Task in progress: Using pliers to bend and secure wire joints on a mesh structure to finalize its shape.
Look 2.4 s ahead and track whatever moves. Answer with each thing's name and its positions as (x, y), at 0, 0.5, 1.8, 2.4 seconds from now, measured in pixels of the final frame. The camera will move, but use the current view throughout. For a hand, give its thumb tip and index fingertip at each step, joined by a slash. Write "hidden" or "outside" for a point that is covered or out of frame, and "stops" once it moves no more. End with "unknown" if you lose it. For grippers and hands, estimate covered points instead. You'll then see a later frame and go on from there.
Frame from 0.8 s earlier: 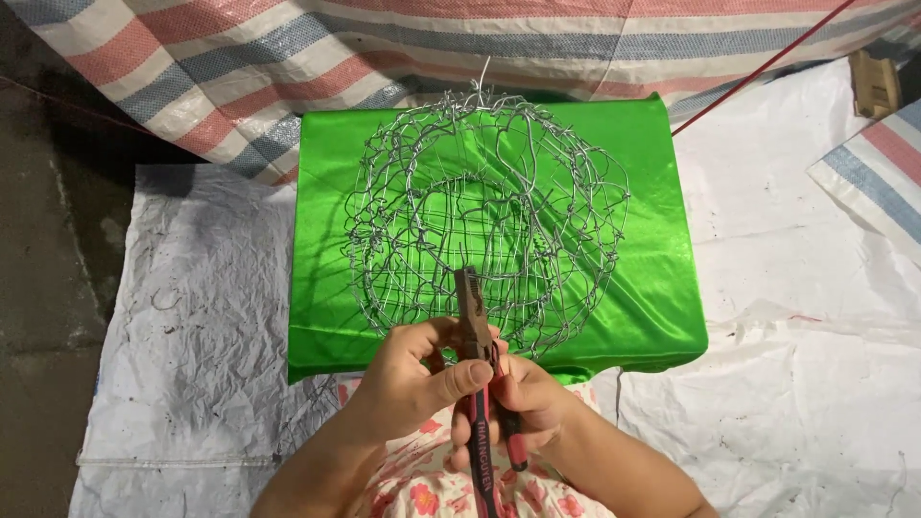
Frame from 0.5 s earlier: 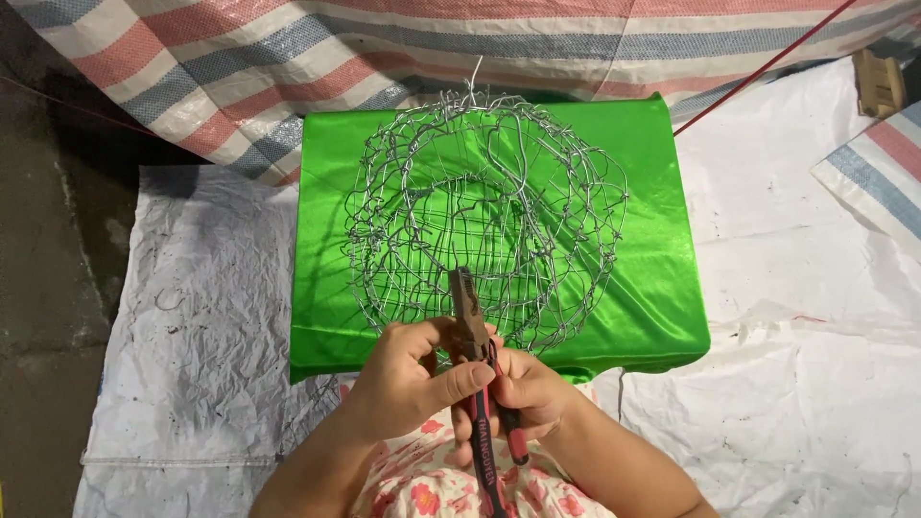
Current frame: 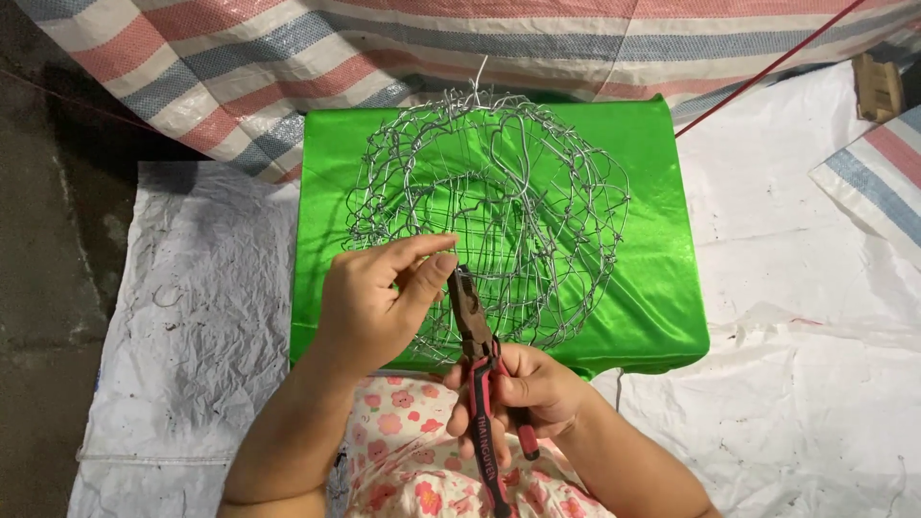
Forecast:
red and black pliers: (482, 367) (500, 392) (607, 291) (610, 310)
left hand: (453, 265)/(454, 242) (458, 267)/(462, 256) (496, 291)/(486, 281) (502, 300)/(492, 296)
right hand: (506, 387)/(457, 380) (521, 433)/(473, 418) (604, 321)/(614, 265) (601, 339)/(623, 324)

